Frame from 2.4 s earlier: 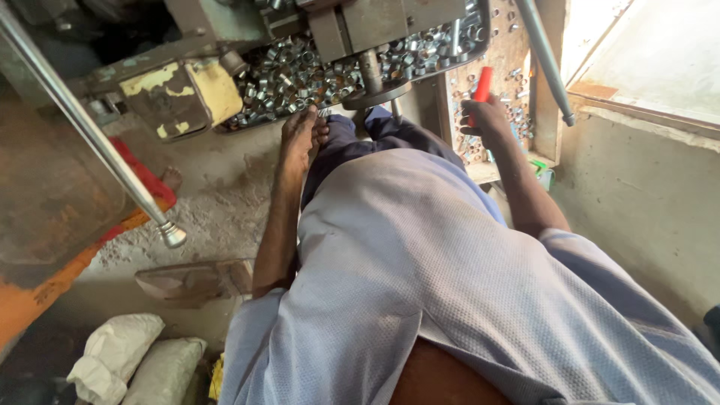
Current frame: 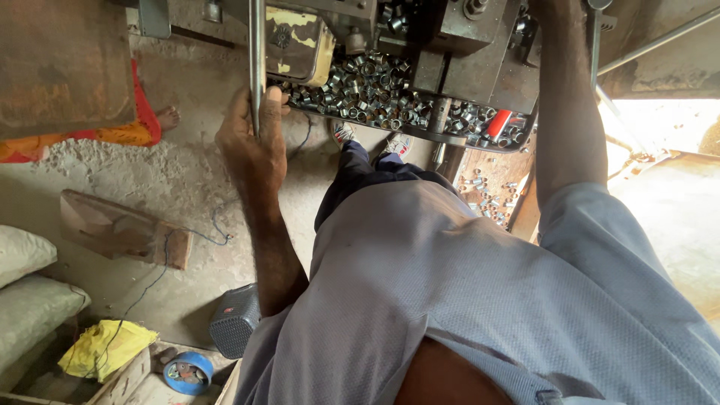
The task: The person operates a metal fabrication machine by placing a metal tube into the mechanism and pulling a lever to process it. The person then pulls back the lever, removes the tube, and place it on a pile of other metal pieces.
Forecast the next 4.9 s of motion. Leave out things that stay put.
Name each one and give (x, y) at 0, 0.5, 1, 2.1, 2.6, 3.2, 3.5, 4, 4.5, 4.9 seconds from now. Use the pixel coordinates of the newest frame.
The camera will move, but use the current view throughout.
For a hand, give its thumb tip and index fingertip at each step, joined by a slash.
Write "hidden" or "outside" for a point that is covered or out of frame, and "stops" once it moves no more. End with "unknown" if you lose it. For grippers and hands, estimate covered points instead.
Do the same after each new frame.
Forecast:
long chrome lever with knob: (258, 28) (259, 43) (260, 50) (250, 32) stops
handful of short metal tube pieces: hidden hidden hidden (375, 100) (379, 87) (374, 85) (372, 83) (367, 82) stops
left hand: (274, 93)/(268, 90) (273, 94)/(274, 95) (271, 91)/(270, 84) (365, 80)/(383, 83) (374, 66)/(388, 65) (356, 32)/(382, 35) (356, 35)/(381, 39) (351, 45)/(374, 52) (351, 42)/(369, 49) (351, 44)/(370, 48)

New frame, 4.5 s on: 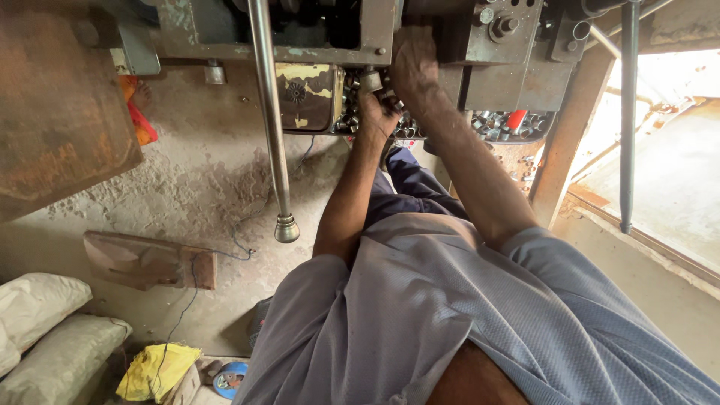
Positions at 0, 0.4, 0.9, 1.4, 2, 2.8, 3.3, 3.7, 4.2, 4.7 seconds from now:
dark metal handwheel: (456, 164) (456, 164) (456, 164) (456, 164) (456, 164) (456, 164) (456, 164) (456, 164) (456, 164) (416, 173)
handful of short metal tube pieces: (389, 99) (384, 100) (384, 98) (381, 104) (358, 124) hidden hidden hidden hidden hidden
left hand: (369, 63)/(389, 68) (368, 64)/(389, 65) (369, 60)/(389, 67) (369, 60)/(393, 59) (341, 87)/(356, 88) (278, 101)/(284, 86) (276, 106)/(273, 94) (271, 127)/(263, 118) (256, 218)/(263, 212) (168, 239)/(145, 197)
right hand: (400, 58)/(400, 48) (409, 71)/(401, 37) (391, 98)/(402, 75) (401, 90)/(397, 43) (387, 133)/(369, 104) (362, 143)/(347, 129) (374, 194)/(364, 185) (446, 219)/(442, 212) (447, 216)/(449, 206) (428, 191)/(438, 177)

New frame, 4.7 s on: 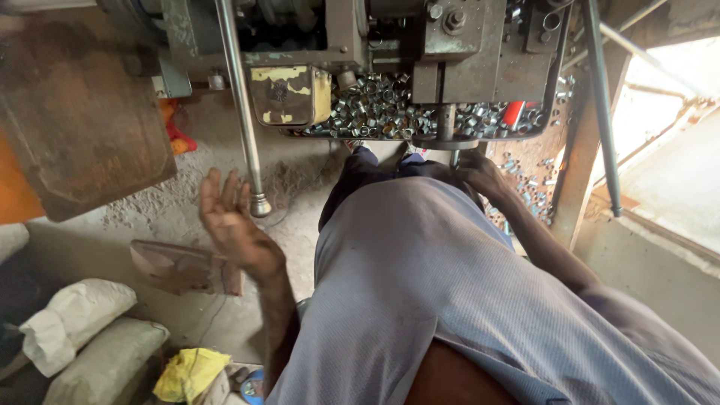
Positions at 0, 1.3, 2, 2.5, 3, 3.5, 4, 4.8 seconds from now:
long chrome lever with knob: (238, 84) (154, 62) (155, 62) (138, 58) (141, 60) (180, 69) (128, 58) (126, 55)
dark metal handwheel: (444, 142) (423, 113) (443, 111) (426, 94) (416, 94) (408, 88) (414, 89) (407, 63)
left hand: (229, 214)/(208, 182) (54, 185)/(49, 165) (73, 197)/(66, 175) (28, 180)/(34, 164) (44, 173)/(54, 161) (166, 163)/(136, 153) (11, 168)/(20, 164) (18, 168)/(5, 160)
right hand: (459, 171)/(469, 157) (408, 149)/(417, 145) (416, 150)/(421, 155) (408, 157)/(412, 165) (399, 159)/(402, 158) (396, 159)/(399, 155) (399, 158)/(404, 166) (446, 168)/(439, 170)

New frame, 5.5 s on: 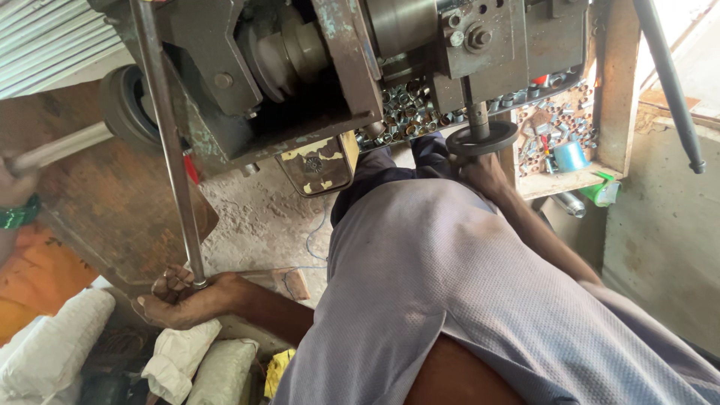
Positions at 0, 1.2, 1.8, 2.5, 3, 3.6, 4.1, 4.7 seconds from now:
long chrome lever with knob: (171, 144) (174, 144) (171, 145) (184, 154) (171, 147) stops
left hand: (144, 302)/(144, 287) (131, 305)/(142, 292) (139, 302)/(153, 290) (187, 295)/(168, 287) (136, 309)/(148, 294) (141, 306)/(148, 292) (142, 308)/(155, 291) (138, 303)/(157, 289)
right hand: (462, 153)/(455, 149) (548, 116)/(520, 146) (451, 156)/(453, 158) (486, 142)/(488, 127) (467, 163)/(460, 158) (539, 123)/(498, 143) (544, 120)/(513, 147) (443, 156)/(446, 152)

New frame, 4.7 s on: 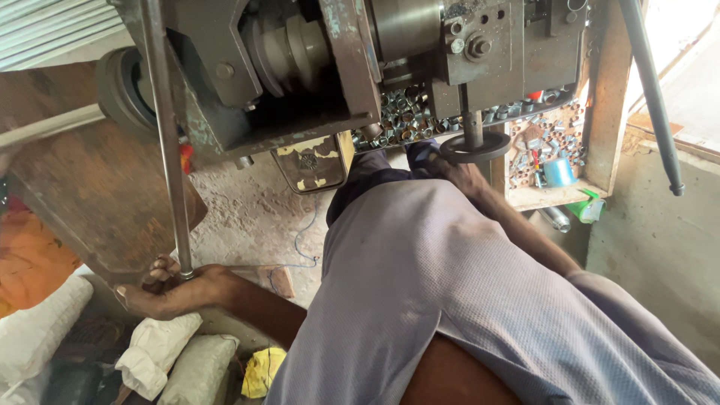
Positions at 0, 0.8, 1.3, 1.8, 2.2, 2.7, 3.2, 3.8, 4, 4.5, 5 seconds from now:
left hand: (125, 294)/(145, 281) (128, 302)/(155, 286) (126, 297)/(139, 281) (126, 298)/(132, 279) (125, 300)/(143, 283) (127, 295)/(137, 282) (143, 297)/(141, 275) (124, 299)/(138, 284) stops
right hand: (440, 163)/(442, 159) (448, 159)/(451, 160) (458, 167)/(453, 172) (538, 130)/(506, 161) (533, 130)/(507, 158) (501, 154)/(491, 159) (470, 148)/(460, 146) (457, 169)/(456, 164) (524, 135)/(491, 145) (536, 131)/(499, 153) (442, 158)/(448, 167)

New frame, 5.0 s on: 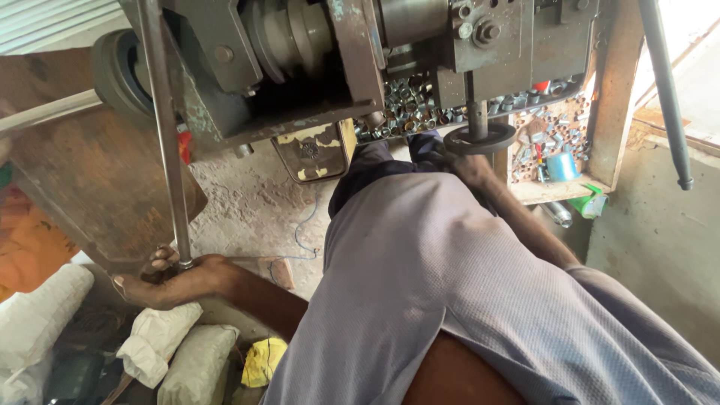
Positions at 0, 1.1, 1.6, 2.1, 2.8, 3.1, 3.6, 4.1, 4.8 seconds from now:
left hand: (123, 283)/(132, 268) (120, 282)/(130, 269) (121, 282)/(143, 270) (124, 283)/(146, 275) (123, 280)/(142, 269) (134, 280)/(143, 265) (120, 279)/(135, 270) (120, 283)/(139, 272) (123, 280)/(145, 272)
right hand: (445, 148)/(450, 158) (473, 152)/(463, 141) (542, 124)/(500, 136) (540, 117)/(512, 147) (458, 166)/(451, 166) (474, 143)/(462, 140) (464, 148)/(458, 138) (542, 125)/(501, 137) (454, 141)/(454, 152)

